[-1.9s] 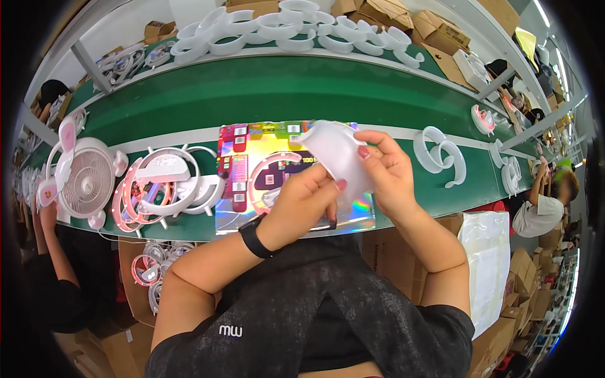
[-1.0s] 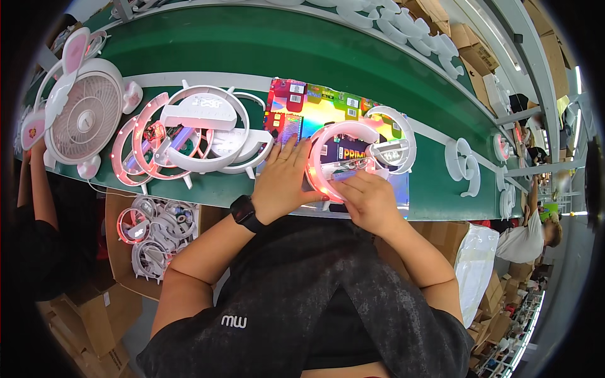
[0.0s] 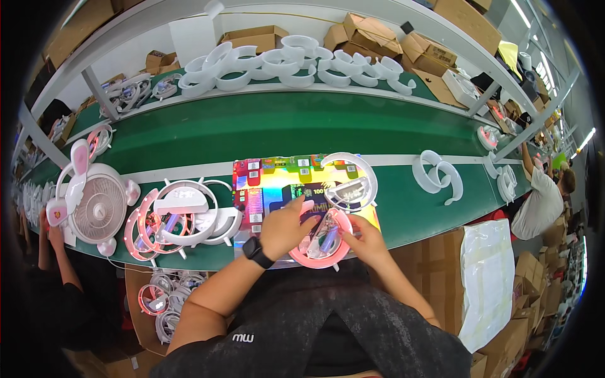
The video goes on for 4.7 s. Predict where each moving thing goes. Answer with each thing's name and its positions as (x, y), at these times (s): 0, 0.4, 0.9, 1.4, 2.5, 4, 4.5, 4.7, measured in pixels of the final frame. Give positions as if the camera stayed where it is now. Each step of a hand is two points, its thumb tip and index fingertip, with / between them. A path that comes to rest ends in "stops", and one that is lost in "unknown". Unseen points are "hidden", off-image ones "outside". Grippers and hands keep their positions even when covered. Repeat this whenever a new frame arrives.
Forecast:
pink-lit LED ring lamp body: (320, 238) (329, 241) (331, 235) (340, 232) (341, 229) (404, 119) stops
translucent white C-shaped diffuser: (320, 242) (333, 235) (335, 220) (355, 217) (347, 229) (403, 116) stops
translucent white C-shaped diffuser: (428, 171) (428, 171) (428, 171) (428, 171) (428, 171) (438, 182) (401, 211) (402, 206)
translucent white C-shaped diffuser: (447, 182) (447, 182) (447, 182) (447, 182) (447, 182) (457, 187) (419, 207) (420, 195)
left hand: (311, 218)/(304, 199) (322, 217)/(312, 212) (320, 214)/(312, 206) (316, 220)/(312, 211) (311, 205)/(310, 206) (274, 186)/(275, 181) (346, 197)/(348, 199) (366, 199)/(367, 202)
right hand: (342, 233)/(346, 217) (346, 233)/(350, 220) (353, 235)/(354, 223) (343, 232)/(347, 217) (353, 213)/(344, 210) (411, 172)/(418, 158) (356, 224)/(370, 200) (379, 204)/(390, 191)

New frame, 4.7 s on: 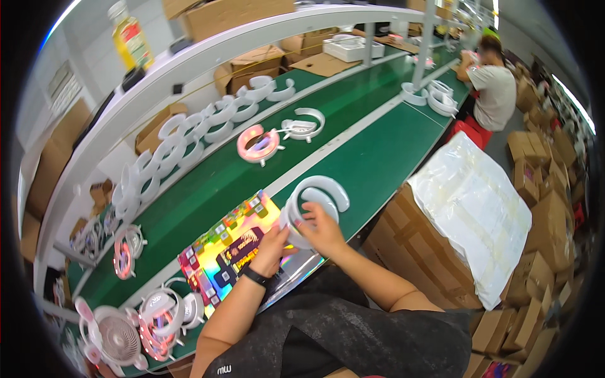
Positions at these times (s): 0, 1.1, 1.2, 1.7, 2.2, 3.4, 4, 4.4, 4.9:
translucent white C-shaped diffuser: (309, 219) (223, 266) (227, 261) (262, 252) (321, 205) (365, 165) stops
translucent white C-shaped diffuser: (318, 199) (224, 242) (229, 230) (265, 189) (314, 184) (371, 147) stops
pink-lit LED ring lamp body: (123, 258) (123, 258) (123, 258) (123, 258) (123, 258) (131, 247) (178, 307) (188, 295) (193, 289)
white clock display housing: (132, 241) (132, 241) (132, 241) (132, 241) (132, 241) (166, 204) (259, 226) (260, 222) (261, 218)
left hand: (287, 225)/(294, 225) (196, 264)/(206, 268) (198, 263)/(210, 267) (227, 251)/(240, 256) (304, 210)/(291, 199) (177, 233)/(167, 227) (230, 300)/(220, 285) (248, 292)/(230, 273) (249, 288)/(243, 274)
right hand: (297, 225)/(303, 205) (258, 231)/(253, 214) (264, 212)/(260, 193) (305, 171)/(298, 159) (327, 202)/(315, 196) (204, 204)/(202, 192) (295, 202)/(281, 180) (290, 248)/(273, 241) (254, 274)/(244, 266)

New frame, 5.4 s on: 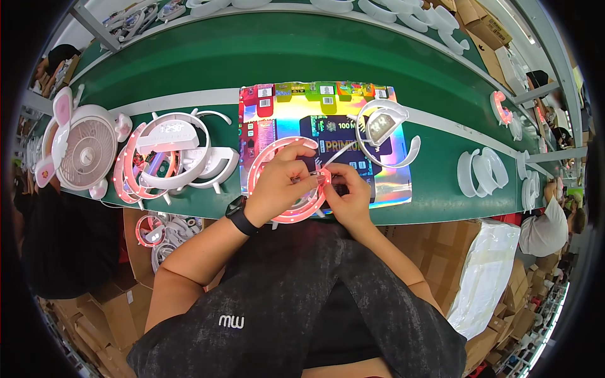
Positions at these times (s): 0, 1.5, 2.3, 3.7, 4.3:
translucent white C-shaped diffuser: (492, 169) (492, 169) (499, 170) (319, 167) (321, 162)
pink-lit LED ring lamp body: (287, 180) (292, 179) (330, 174) (296, 179) (313, 170)
left hand: (315, 183)/(304, 184) (313, 180)/(327, 166) (336, 169)/(344, 150) (311, 208)/(292, 149) (308, 209)/(295, 159)
right hand: (325, 183)/(325, 169) (327, 188)/(326, 180) (492, 178)/(496, 172) (355, 204)/(338, 200) (362, 198)/(352, 192)

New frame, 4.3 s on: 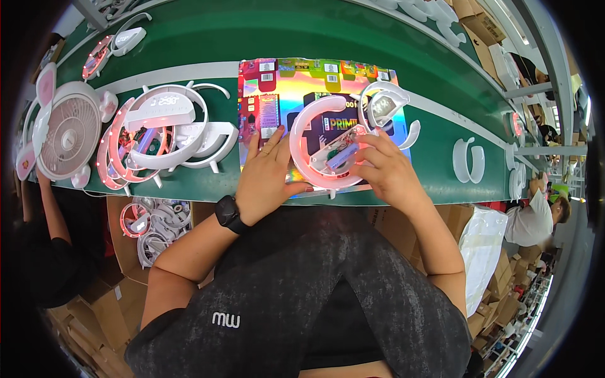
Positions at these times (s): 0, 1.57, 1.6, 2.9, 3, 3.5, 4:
translucent white C-shaped diffuser: (326, 140) (342, 178) (343, 177) (347, 180) (348, 179) (361, 154) (349, 122)
pink-lit LED ring lamp body: (330, 146) (334, 179) (334, 179) (338, 180) (340, 180) (354, 158) (347, 127)
left hand: (309, 190)/(296, 137) (339, 136)/(329, 128) (337, 135)/(328, 127) (326, 161)/(316, 137) (331, 161)/(322, 141) (342, 160)/(332, 136) (314, 152)/(305, 127)
right hand: (366, 178)/(356, 172) (367, 165)/(366, 154) (368, 165)/(367, 153) (378, 158)/(362, 150) (383, 164)/(364, 153) (400, 147)/(375, 145) (385, 128)/(369, 126)

